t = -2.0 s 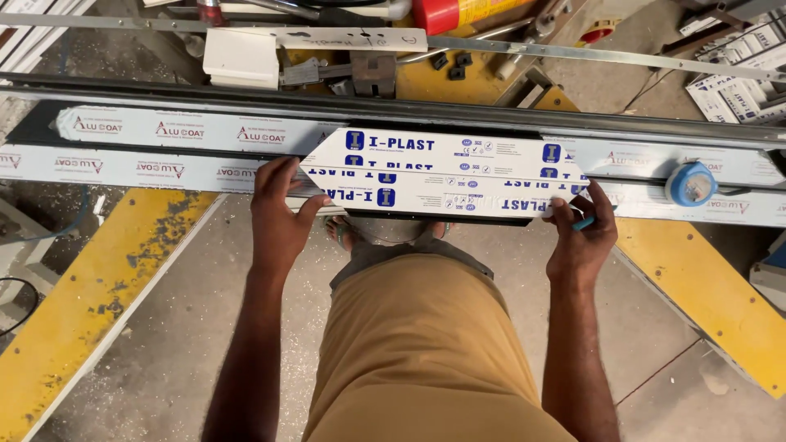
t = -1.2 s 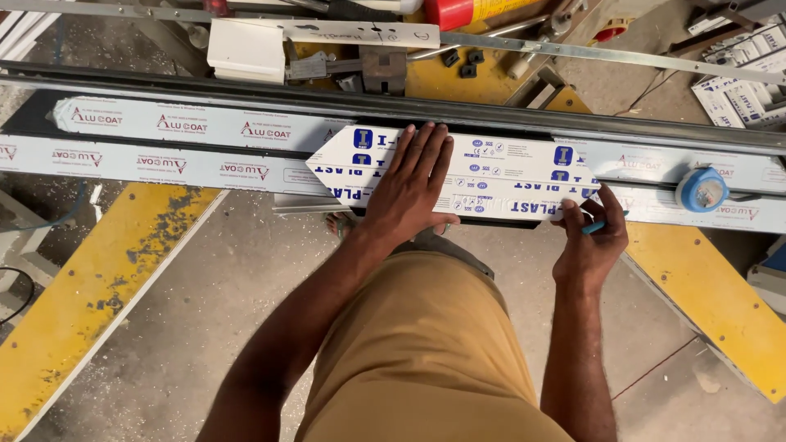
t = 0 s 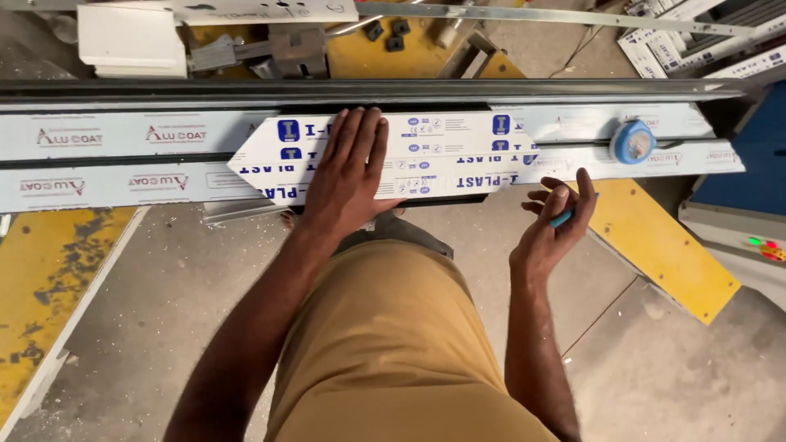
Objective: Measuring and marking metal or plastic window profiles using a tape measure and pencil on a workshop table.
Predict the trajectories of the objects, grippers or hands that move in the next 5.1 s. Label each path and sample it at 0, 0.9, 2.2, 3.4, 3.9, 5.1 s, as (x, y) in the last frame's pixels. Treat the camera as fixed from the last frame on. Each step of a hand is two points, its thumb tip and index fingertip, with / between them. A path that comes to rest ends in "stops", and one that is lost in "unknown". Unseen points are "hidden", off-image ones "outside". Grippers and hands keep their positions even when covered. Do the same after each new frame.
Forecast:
teal marking pen: (561, 219) (530, 189) (437, 190) (435, 189) (435, 188) (448, 184)
right hand: (558, 189)/(580, 170) (544, 189)/(516, 154) (414, 173)/(417, 167) (413, 171)/(417, 165) (412, 170)/(416, 163) (427, 167)/(432, 160)

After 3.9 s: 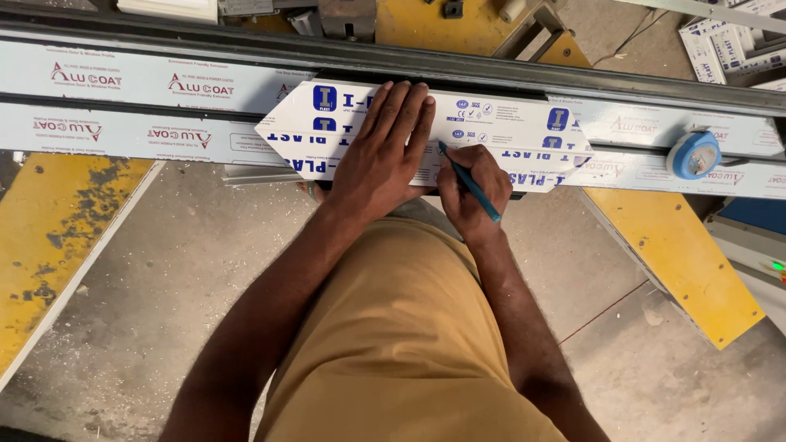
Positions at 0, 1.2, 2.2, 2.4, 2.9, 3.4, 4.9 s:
right hand: (448, 160)/(454, 153) (465, 159)/(472, 152) (456, 162)/(463, 155) (455, 162)/(463, 153) (454, 164)/(462, 155) (456, 166)/(462, 159) (454, 167)/(459, 162)

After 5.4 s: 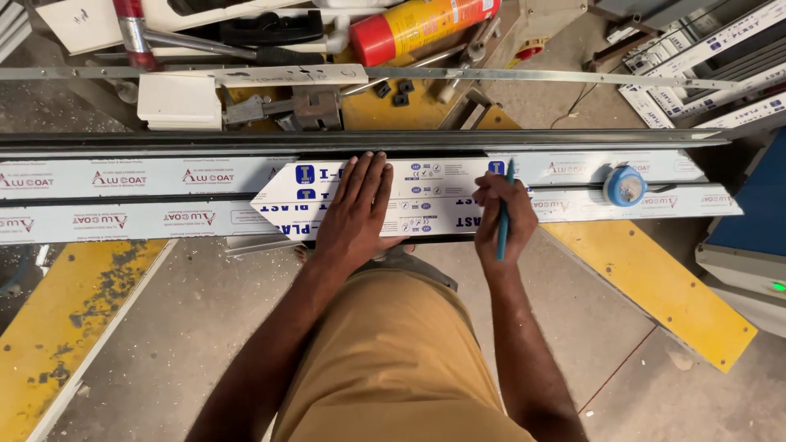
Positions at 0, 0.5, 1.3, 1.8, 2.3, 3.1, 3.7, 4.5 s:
teal marking pen: (505, 211) (552, 184) outside outside (709, 79) (492, 253) (434, 248) (430, 244)
steel try square: hidden hidden outside outside (639, 27) (398, 182) (399, 162) (400, 155)
left hand: (405, 239)/(388, 165) (391, 236)/(379, 188) (339, 392)/(333, 383) (330, 398)/(326, 390) (409, 265)/(394, 242) (355, 261)/(374, 231) (354, 243)/(375, 219) (400, 251)/(409, 194)
right hand: (495, 186)/(486, 180) (545, 162)/(537, 153) (521, 0)/outside outside (687, 36)/(664, 47) (454, 240)/(471, 217) (411, 243)/(408, 221) (408, 238)/(405, 217)

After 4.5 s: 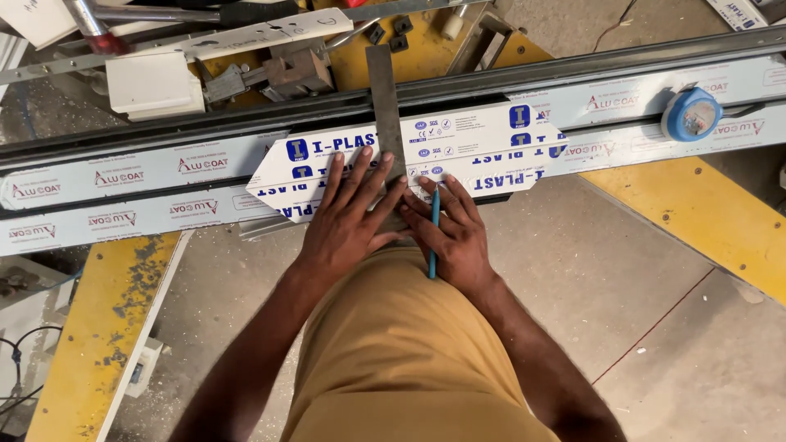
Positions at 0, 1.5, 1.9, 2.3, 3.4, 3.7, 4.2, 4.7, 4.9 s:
teal marking pen: (434, 232) (463, 242) (485, 234) (580, 198) (457, 154) (454, 138) (450, 142) (451, 140) (451, 131)
steel try square: (388, 138) (392, 153) (387, 149) (391, 144) (396, 142) stops
right hand: (409, 228)/(402, 208) (448, 228)/(439, 202) (476, 213)/(483, 196) (587, 164)/(581, 150) (436, 147)/(435, 137) (432, 129)/(434, 127) (430, 134)/(431, 133) (431, 134)/(433, 137) (431, 124)/(433, 129)

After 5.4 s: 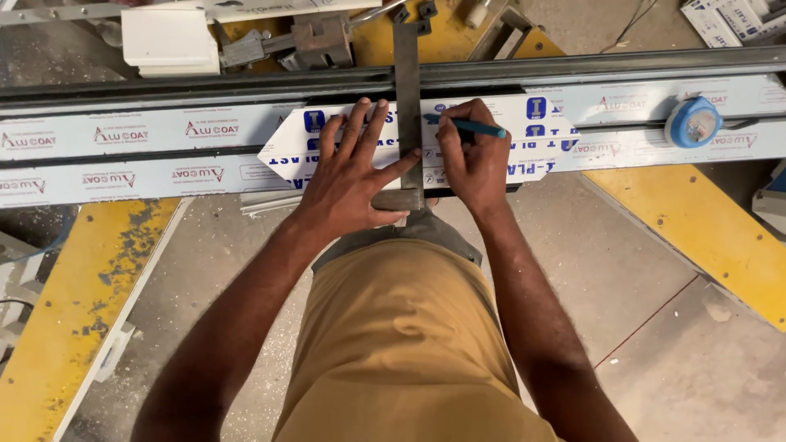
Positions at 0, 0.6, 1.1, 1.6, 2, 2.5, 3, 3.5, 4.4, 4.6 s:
teal marking pen: (465, 125) (465, 127) (464, 151) (465, 161) (464, 180) (462, 160) (466, 159) (467, 172) (471, 253) (511, 201)
right hand: (447, 117)/(447, 120) (447, 123)/(449, 125) (447, 148)/(450, 146) (447, 154)/(447, 154) (446, 174)/(447, 175) (443, 156)/(444, 156) (446, 156)/(449, 156) (447, 165)/(450, 163) (454, 245)/(458, 242) (491, 188)/(490, 182)

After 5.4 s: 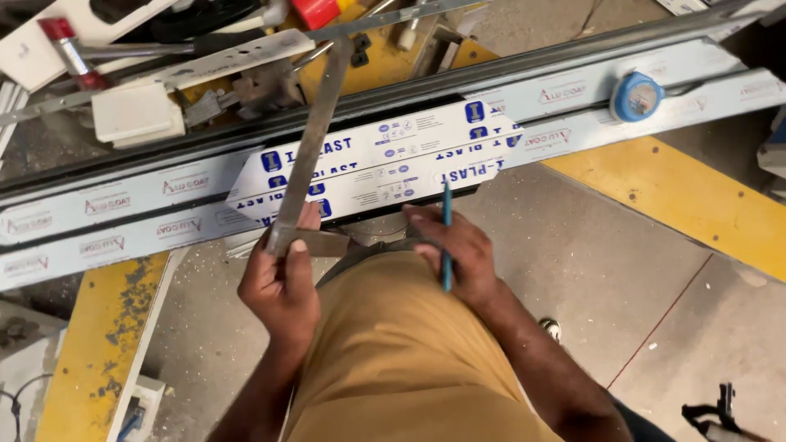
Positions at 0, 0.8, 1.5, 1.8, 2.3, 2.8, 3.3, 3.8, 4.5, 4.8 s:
short white I-PLAST mitred profile: (378, 188) (378, 188) (378, 188) (378, 188) (378, 188) (378, 188) (378, 188) (378, 188) (343, 222) (332, 252)
teal marking pen: (447, 233) (639, 203) (719, 216) (607, 195) (461, 183) outside hidden hidden (509, 186) (500, 207)
steel try square: (307, 160) (710, 130) (728, 180) (694, 203) stops
cream slotted plastic template: hidden hidden hidden hidden hidden hidden hidden hidden (494, 48) (378, 110)
left hand: (305, 238)/(295, 211) (419, 239)/(428, 204) (330, 246)/(325, 232) (314, 251)/(319, 246) (309, 245)/(318, 238) (289, 288)/(295, 278) (346, 317)/(342, 310) (314, 246)/(321, 237) (333, 246)/(336, 234) (324, 264)/(320, 248)
right hand: (413, 242)/(415, 215) (611, 190)/(636, 179) (687, 214)/(708, 204) (595, 182)/(586, 162) (435, 181)/(429, 161) outside outside unknown

